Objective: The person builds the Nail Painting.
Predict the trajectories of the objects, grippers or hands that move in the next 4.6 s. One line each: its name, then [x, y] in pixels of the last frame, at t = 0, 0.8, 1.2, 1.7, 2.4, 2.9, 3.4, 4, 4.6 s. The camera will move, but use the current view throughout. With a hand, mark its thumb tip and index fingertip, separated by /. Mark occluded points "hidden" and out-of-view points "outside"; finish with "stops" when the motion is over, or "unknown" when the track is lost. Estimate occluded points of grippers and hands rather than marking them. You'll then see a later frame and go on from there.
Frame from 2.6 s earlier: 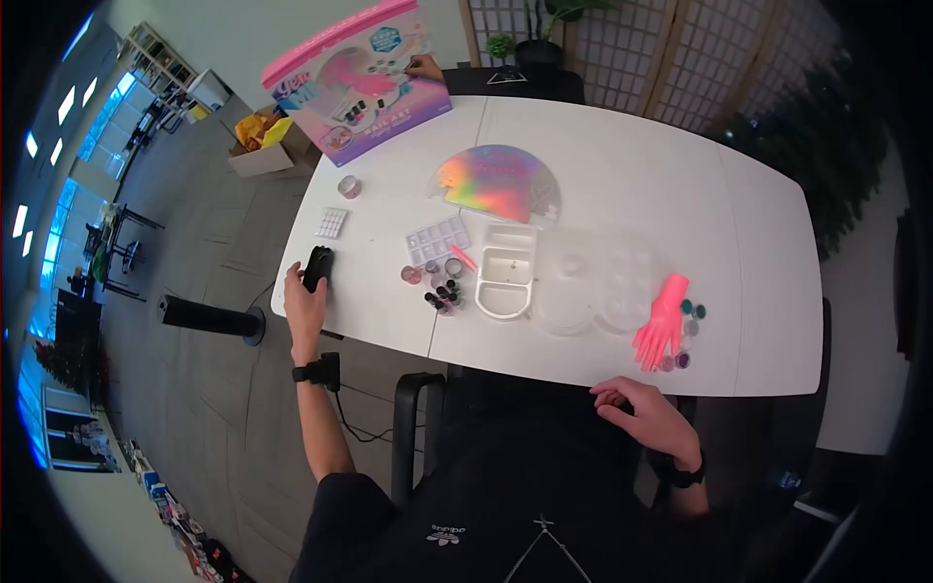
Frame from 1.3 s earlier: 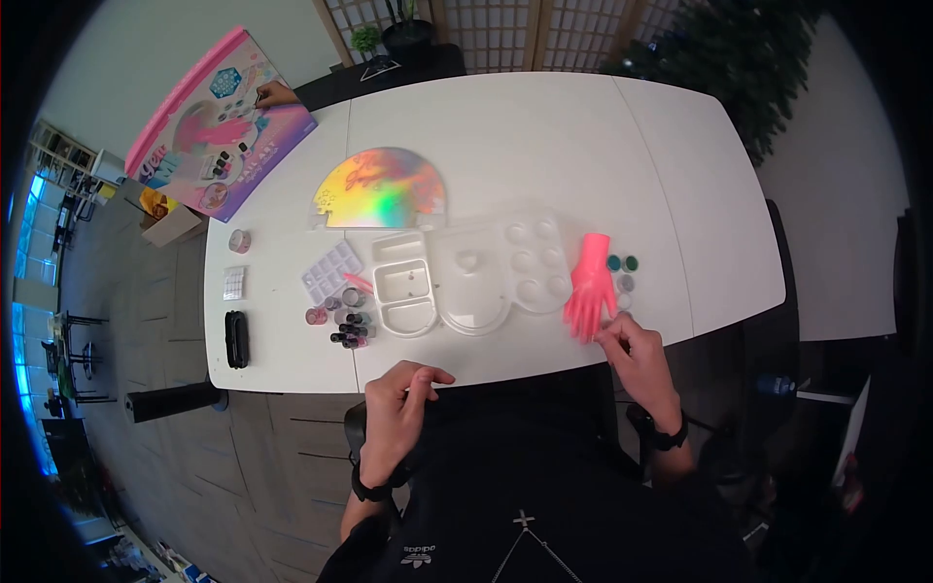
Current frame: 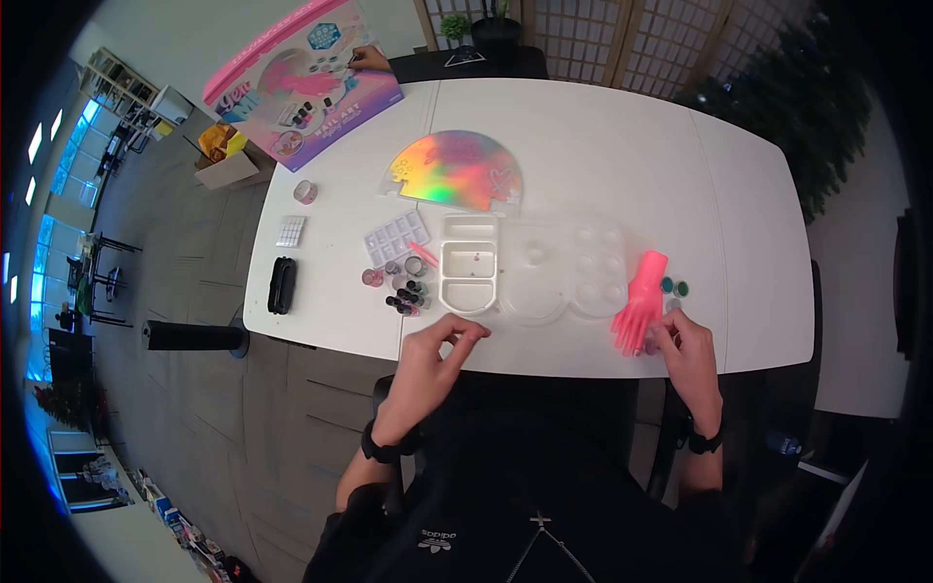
holographic semicircular backdrop panel: [453, 171] [454, 171] [478, 157] [526, 140] [539, 171] [534, 183] [535, 193] [554, 191] [551, 198]
left hand: [472, 331]/[476, 335] [392, 181]/[388, 164] [404, 171]/[403, 158] [450, 161]/[452, 160] [464, 184]/[454, 184] [457, 195]/[457, 187] [485, 206]/[487, 185] [551, 165]/[553, 184] [557, 170]/[562, 153]
right hand: [656, 326]/[658, 330] [518, 179]/[522, 174] [545, 153]/[541, 151] [626, 162]/[617, 137] [561, 311]/[546, 241] [563, 311]/[535, 249] stops

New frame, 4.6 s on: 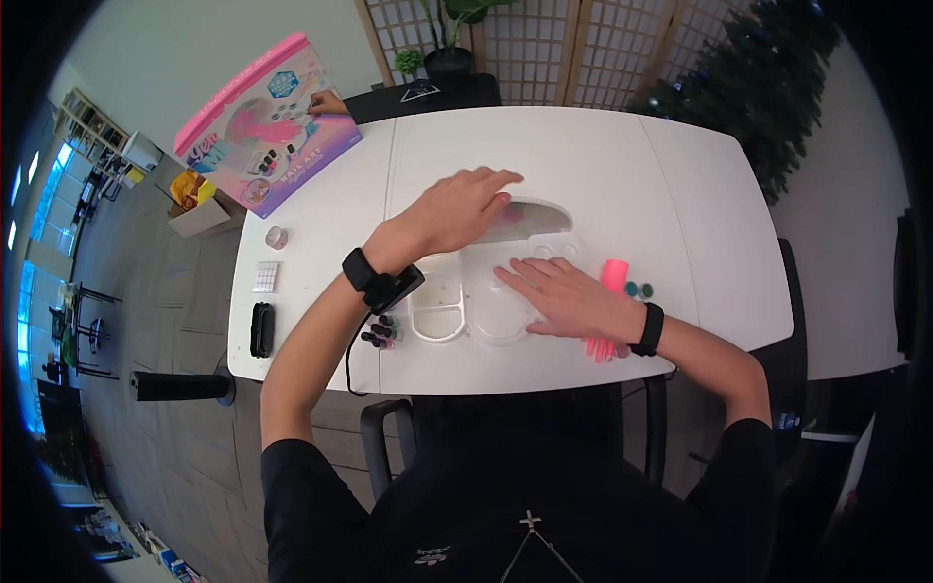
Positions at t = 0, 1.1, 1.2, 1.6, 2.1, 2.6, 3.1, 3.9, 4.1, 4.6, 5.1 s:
purple glitter pot: hidden [640, 345] [640, 345] [608, 291] [544, 251] stops
green glitter pot: [646, 290] [646, 290] [646, 290] [646, 290] [646, 290] [646, 290] [646, 290] [648, 289] [649, 285] [580, 252] [568, 249]
left hand: [506, 195]/[512, 178] [550, 339]/[567, 320] [549, 338]/[568, 319] [545, 338]/[566, 320] stops
right hand: [529, 324]/[501, 271] [644, 353]/[644, 339] [642, 352]/[642, 339] [620, 303]/[614, 285] [554, 256]/[550, 249] [551, 260]/[548, 252] [659, 278]/[654, 270] [652, 299]/[649, 286] [653, 295]/[652, 282] [587, 263]/[586, 251] [576, 259]/[575, 248]

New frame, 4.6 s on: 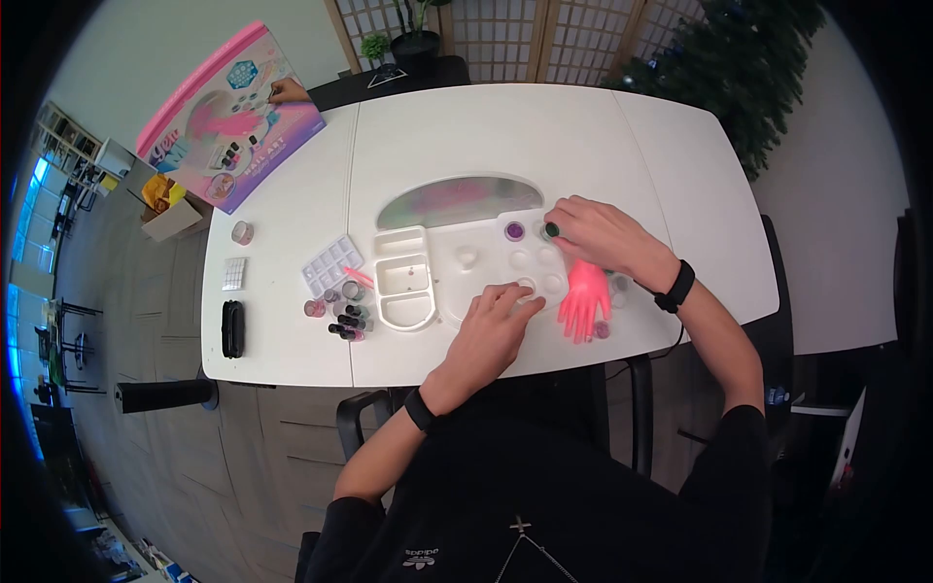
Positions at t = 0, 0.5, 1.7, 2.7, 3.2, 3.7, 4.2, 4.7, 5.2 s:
pink glitter pot: [601, 329] [601, 329] [535, 257] [520, 257] stops
teal glitter pot: [609, 266] [609, 266] [609, 266] [609, 266] [617, 253] [549, 252] stops
silver glitter pot: [620, 283] [620, 283] [620, 283] [620, 283] [620, 283] [620, 283] [620, 283] [624, 277] [607, 264]
left hand: [518, 324]/[539, 302] [517, 325]/[539, 301] [518, 323]/[539, 301] [519, 324]/[541, 300] [521, 324]/[542, 301] [520, 323]/[541, 300] [520, 325]/[541, 301] [523, 324]/[542, 300] [524, 311]/[534, 279]
right hand: [561, 241]/[559, 227] [549, 237]/[548, 226] [543, 267]/[540, 255] [631, 259]/[630, 249] [619, 263]/[621, 251] [558, 263]/[554, 248] [598, 257]/[597, 240] [624, 283]/[628, 277] [611, 275]/[612, 261]

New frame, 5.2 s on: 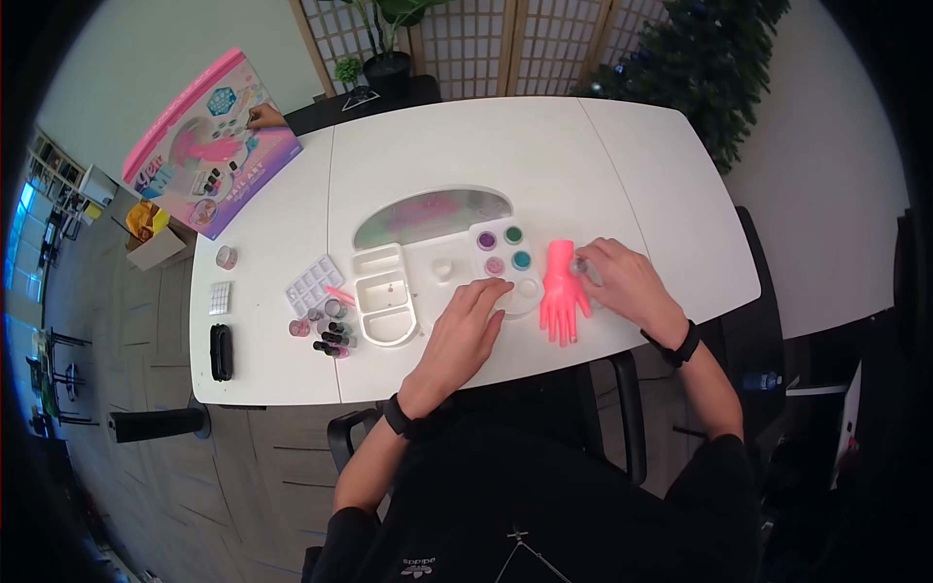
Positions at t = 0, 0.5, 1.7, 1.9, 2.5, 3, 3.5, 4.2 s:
silver glitter pot: [580, 265] [502, 292] hidden hidden [500, 294] stops
left hand: [500, 317]/[508, 285] [500, 312]/[493, 278] [504, 304]/[507, 285] [504, 303]/[507, 284] [505, 303]/[506, 284] [472, 324]/[478, 294] [315, 354]/[312, 339] [342, 334]/[332, 322]
right hand: [584, 276]/[584, 262] [510, 306]/[504, 276] [540, 296]/[531, 276] [537, 295]/[529, 281] [537, 295]/[527, 279] [539, 299]/[524, 280] [503, 327]/[485, 295] [481, 343]/[460, 312]

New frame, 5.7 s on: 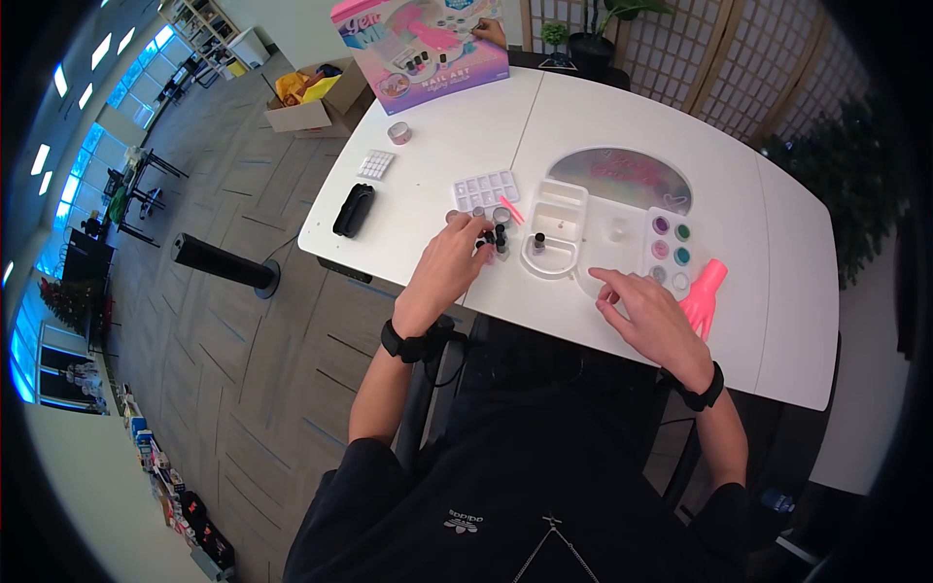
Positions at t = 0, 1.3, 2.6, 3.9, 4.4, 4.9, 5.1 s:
hot pink nail polish bottle: hidden [574, 302] hidden [554, 247] stops
light pink nail polish bottle: hidden [588, 289] [553, 300] stops
teal nail polish bottle: hidden hidden hidden hidden hidden [616, 286] [639, 305]
pale glitter nail polish bottle: hidden hidden hidden hidden hidden [577, 271] [563, 242]
left hand: [488, 248]/[487, 227] [582, 276]/[587, 263] [564, 248]/[566, 230] [515, 262]/[521, 253] [581, 306]/[586, 294] [582, 275]/[585, 263] [573, 253]/[572, 241]
right hand: [604, 304]/[595, 276] [586, 299]/[586, 281] [554, 310]/[558, 291] [587, 295]/[587, 275] [586, 307]/[585, 271] [615, 303]/[615, 285] [638, 318]/[640, 300]

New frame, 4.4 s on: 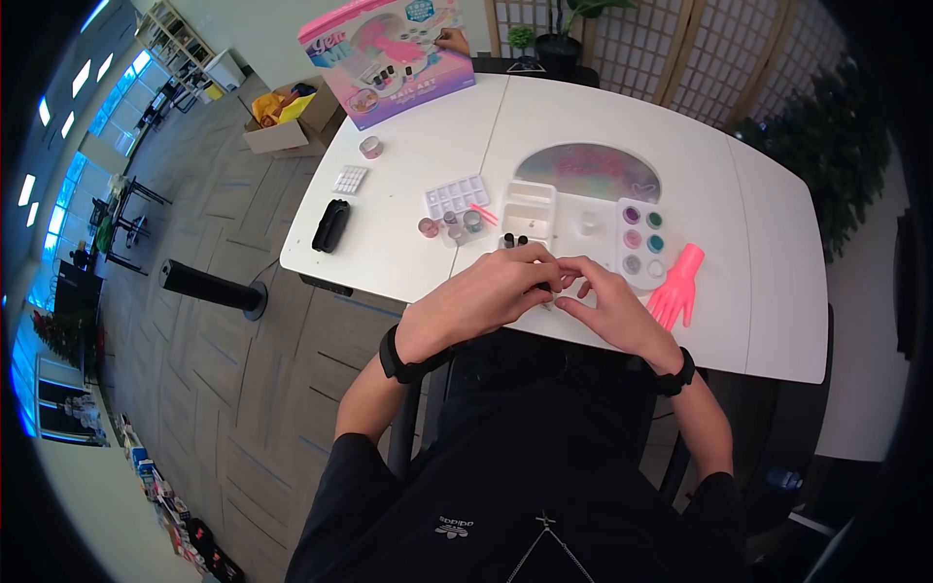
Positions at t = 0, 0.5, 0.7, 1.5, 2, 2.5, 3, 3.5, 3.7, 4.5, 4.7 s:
teal nail polish bottle: hidden [587, 278] [613, 294] [623, 311] [620, 311] [620, 311] hidden hidden hidden hidden hidden
pale glitter nail polish bottle: hidden [547, 266] [533, 239] [537, 244] [537, 246] [537, 246] hidden hidden hidden hidden hidden
blue patterned nail foil roll: [472, 220] [472, 220] [472, 220] [472, 220] [472, 220] [473, 221] [529, 236] [577, 280] [581, 275] [590, 284] [589, 283]
left hand: [550, 299]/[555, 287] [549, 269]/[552, 257] [541, 249]/[539, 238] [542, 244]/[546, 230] [449, 240]/[456, 230] [469, 230]/[472, 222] [523, 255]/[512, 248] [569, 305]/[561, 293] [567, 301]/[572, 277] [579, 306]/[572, 299] [579, 305]/[574, 293]
right hand: [558, 301]/[553, 266] [587, 294]/[586, 277] [613, 308]/[613, 289] [624, 324]/[625, 296] [630, 311]/[633, 284] [626, 313]/[626, 291] [607, 317]/[602, 302] [583, 298]/[576, 289] [582, 290]/[582, 287] [596, 292]/[586, 292] [596, 289]/[588, 293]

